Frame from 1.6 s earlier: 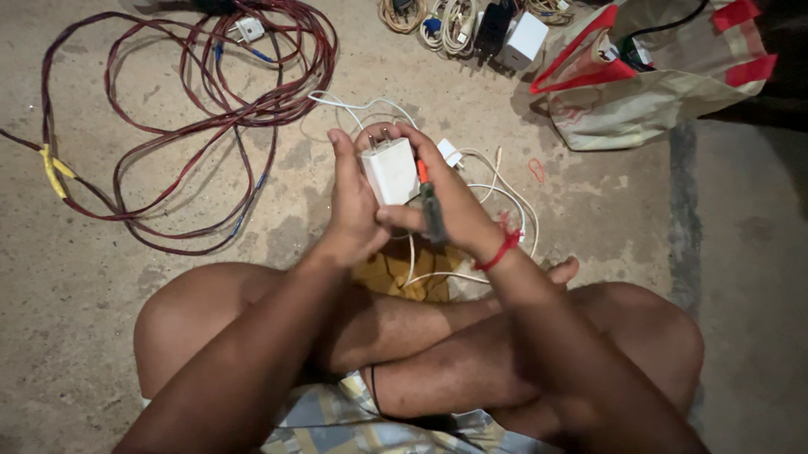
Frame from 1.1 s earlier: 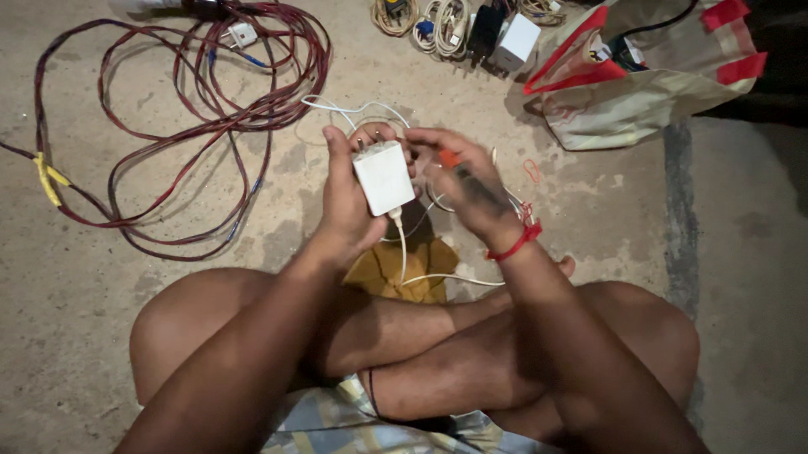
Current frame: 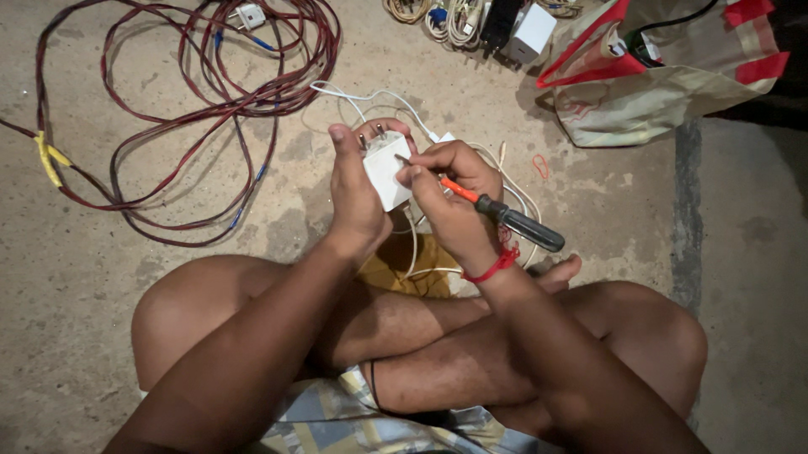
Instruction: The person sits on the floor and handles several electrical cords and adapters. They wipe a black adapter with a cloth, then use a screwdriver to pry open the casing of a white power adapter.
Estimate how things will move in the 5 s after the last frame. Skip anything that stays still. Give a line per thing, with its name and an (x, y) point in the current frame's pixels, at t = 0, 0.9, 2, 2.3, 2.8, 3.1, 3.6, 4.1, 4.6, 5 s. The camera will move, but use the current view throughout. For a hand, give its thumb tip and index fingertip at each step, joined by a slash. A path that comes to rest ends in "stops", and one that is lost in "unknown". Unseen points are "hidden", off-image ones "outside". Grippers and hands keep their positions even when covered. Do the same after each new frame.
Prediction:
right hand: (414, 171)/(416, 166) (416, 168)/(417, 164) (416, 163)/(417, 161) (416, 163)/(417, 162) (419, 159)/(419, 160) (422, 157)/(421, 160) (423, 156)/(422, 164) (415, 162)/(417, 160) stops

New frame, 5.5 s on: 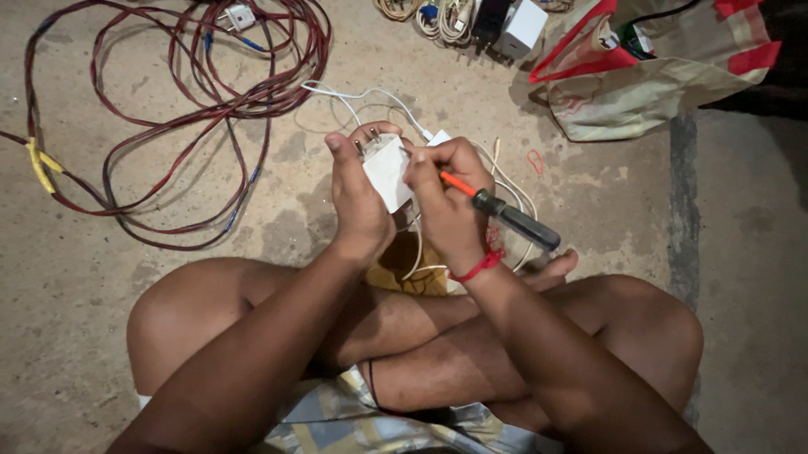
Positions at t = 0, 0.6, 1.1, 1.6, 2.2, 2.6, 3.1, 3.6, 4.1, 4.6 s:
orange and black screwdriver: (486, 202) (482, 206) (491, 201) (486, 201) (471, 214) stops
right hand: (419, 157)/(419, 164) (414, 160)/(415, 167) (422, 153)/(420, 159) (414, 160)/(415, 165) (398, 180)/(401, 182) (402, 175)/(403, 178) (405, 173)/(406, 180) stops

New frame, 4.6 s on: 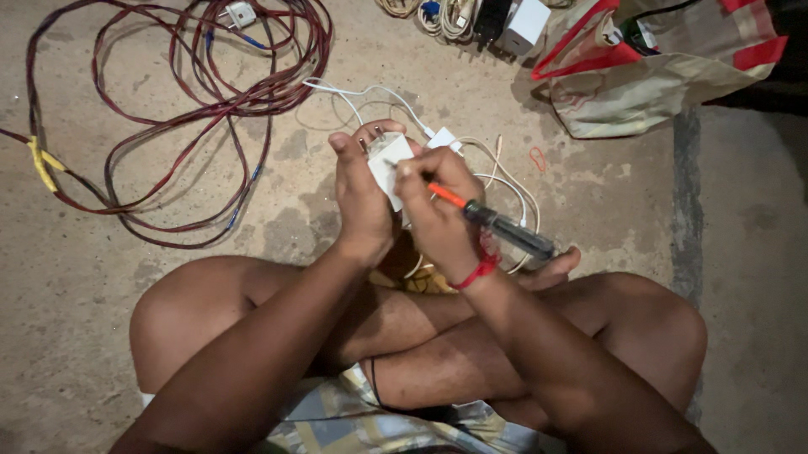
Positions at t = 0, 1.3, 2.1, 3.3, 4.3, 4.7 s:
white power adapter with cable: (389, 165) (388, 162) (402, 171) (388, 179) (402, 152) (404, 146)
orange and black screwdriver: (477, 213) (469, 224) (428, 205) (513, 170) (529, 159) (531, 177)
left hand: (331, 139)/(396, 132) (328, 139)/(394, 132) (339, 138)/(418, 144) (319, 136)/(407, 141) (404, 171)/(393, 94) (424, 158)/(397, 93)
right hand: (406, 168)/(408, 175) (396, 183)/(399, 183) (378, 190)/(404, 114) (463, 125)/(439, 128) (505, 110)/(464, 119) (474, 126)/(452, 130)

